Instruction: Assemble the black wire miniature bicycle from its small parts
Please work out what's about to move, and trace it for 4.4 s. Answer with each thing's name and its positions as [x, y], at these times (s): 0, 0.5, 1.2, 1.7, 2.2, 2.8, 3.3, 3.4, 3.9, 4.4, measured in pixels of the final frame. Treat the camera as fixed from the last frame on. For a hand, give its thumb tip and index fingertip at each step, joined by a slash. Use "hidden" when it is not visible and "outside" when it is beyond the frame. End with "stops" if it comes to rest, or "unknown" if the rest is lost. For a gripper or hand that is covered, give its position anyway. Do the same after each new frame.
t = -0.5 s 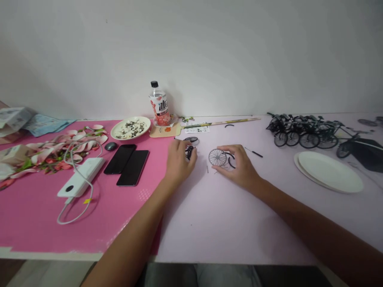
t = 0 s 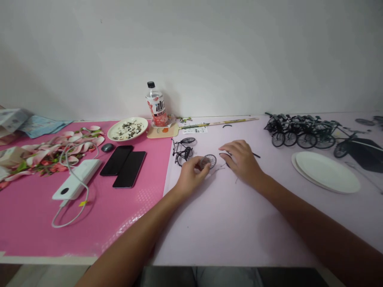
curved black fender piece: [226, 153] [226, 154] [225, 153] [221, 158] [220, 162] [217, 161] [215, 160] stops
left hand: [210, 165]/[210, 166] [209, 166]/[209, 165] [210, 168]/[210, 166] [212, 170]/[214, 167] [213, 171]/[215, 168] [214, 171]/[214, 165] [214, 170]/[215, 159] [213, 170]/[214, 158] [212, 167]/[212, 157] [215, 169]/[210, 159]
right hand: [220, 157]/[217, 151] [226, 152]/[226, 156] [223, 153]/[223, 156] [223, 160]/[221, 162] [219, 159]/[219, 164] [218, 159]/[218, 163] [218, 159]/[218, 161] [218, 159]/[216, 160] stops

